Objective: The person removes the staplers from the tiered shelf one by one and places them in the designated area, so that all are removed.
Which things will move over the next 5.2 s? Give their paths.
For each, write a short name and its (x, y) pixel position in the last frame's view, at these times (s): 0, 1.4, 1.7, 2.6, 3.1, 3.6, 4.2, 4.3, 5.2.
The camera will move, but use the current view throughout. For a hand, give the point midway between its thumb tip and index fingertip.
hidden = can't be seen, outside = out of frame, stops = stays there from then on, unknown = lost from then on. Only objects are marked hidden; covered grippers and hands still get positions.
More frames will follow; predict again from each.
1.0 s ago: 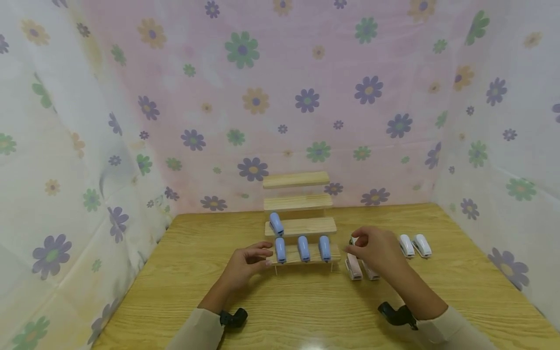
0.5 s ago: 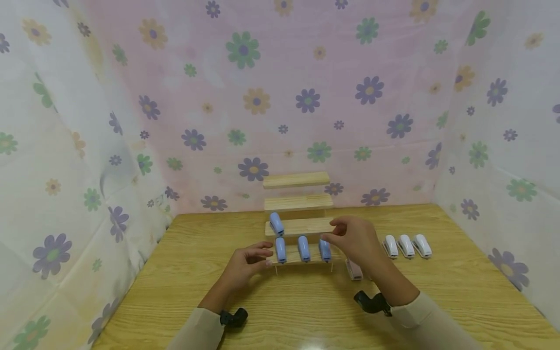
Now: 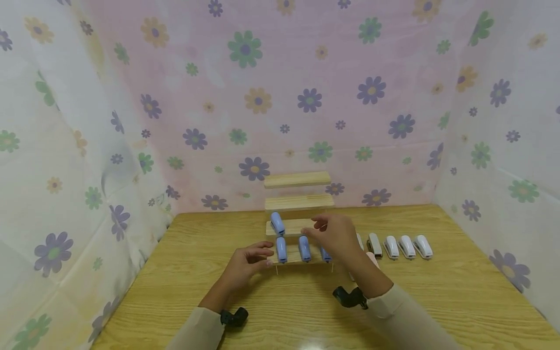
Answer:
blue mini stapler: (277, 224) (277, 224) (278, 222) (281, 224) (296, 228) (308, 232) (325, 233) (329, 235) (369, 243)
right hand: (311, 226) (285, 224) (280, 225) (285, 228) (300, 232) (312, 235) (332, 239) (335, 239) (376, 246)

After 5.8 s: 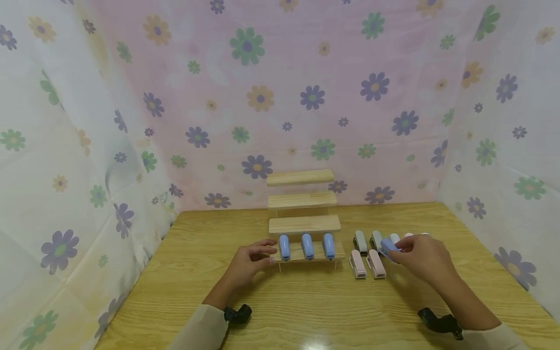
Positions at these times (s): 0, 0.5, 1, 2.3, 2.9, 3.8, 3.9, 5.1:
blue mini stapler: (389, 248) (390, 257) (390, 260) stops
right hand: (397, 253) (398, 260) (398, 265) (399, 262) (384, 252) (349, 238) (347, 238) (334, 248)

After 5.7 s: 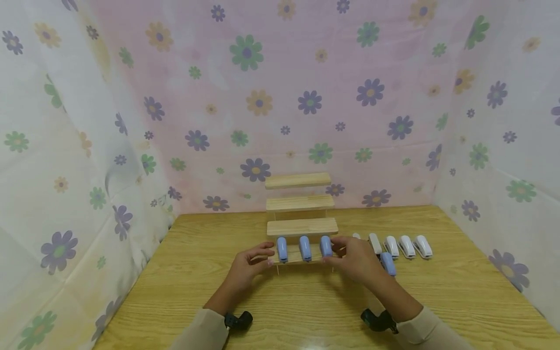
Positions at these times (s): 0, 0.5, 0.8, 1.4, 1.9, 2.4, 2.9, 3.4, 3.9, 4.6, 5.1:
blue mini stapler: (326, 247) (326, 246) (326, 245) (331, 245) (347, 246) (365, 247) (380, 248) (398, 253) (406, 260) (403, 264) (402, 265)
right hand: (331, 251) (330, 250) (331, 251) (338, 251) (356, 253) (374, 255) (389, 257) (406, 261) (414, 268) (412, 273) (412, 274)

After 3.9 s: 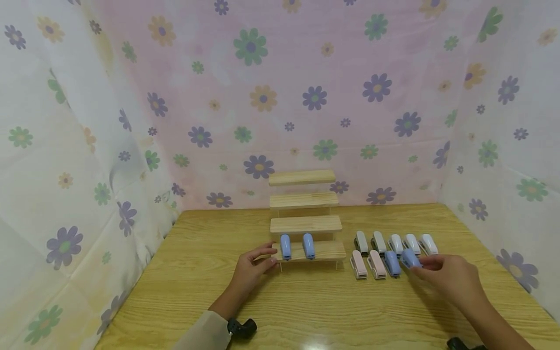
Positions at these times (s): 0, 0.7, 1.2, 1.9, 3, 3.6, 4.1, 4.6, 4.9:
right hand: (420, 267) (417, 272) (417, 273) (405, 258) (353, 235) (326, 238) (314, 244) (312, 249) (312, 250)

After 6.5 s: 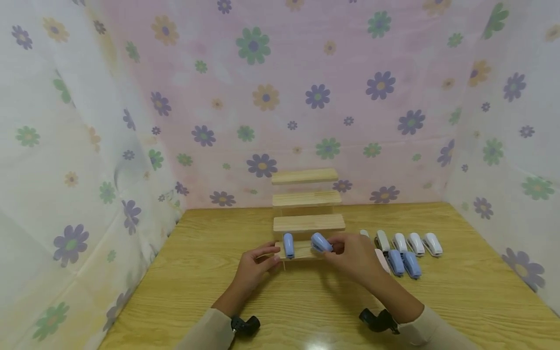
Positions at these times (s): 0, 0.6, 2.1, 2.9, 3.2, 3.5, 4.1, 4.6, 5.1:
blue mini stapler: (321, 243) (339, 243) (405, 248) (427, 255) (429, 258) (429, 260) (428, 263) stops
right hand: (329, 251) (347, 250) (415, 257) (437, 261) (438, 265) (439, 268) (437, 273) (437, 274) (438, 259)

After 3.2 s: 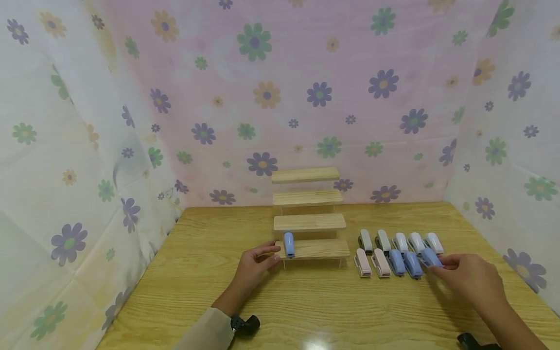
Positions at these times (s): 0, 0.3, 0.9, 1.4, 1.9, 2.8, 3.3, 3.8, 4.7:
right hand: (440, 265) (440, 269) (438, 273) (438, 274) (440, 260) (387, 240) (362, 235) (335, 229) (294, 235)

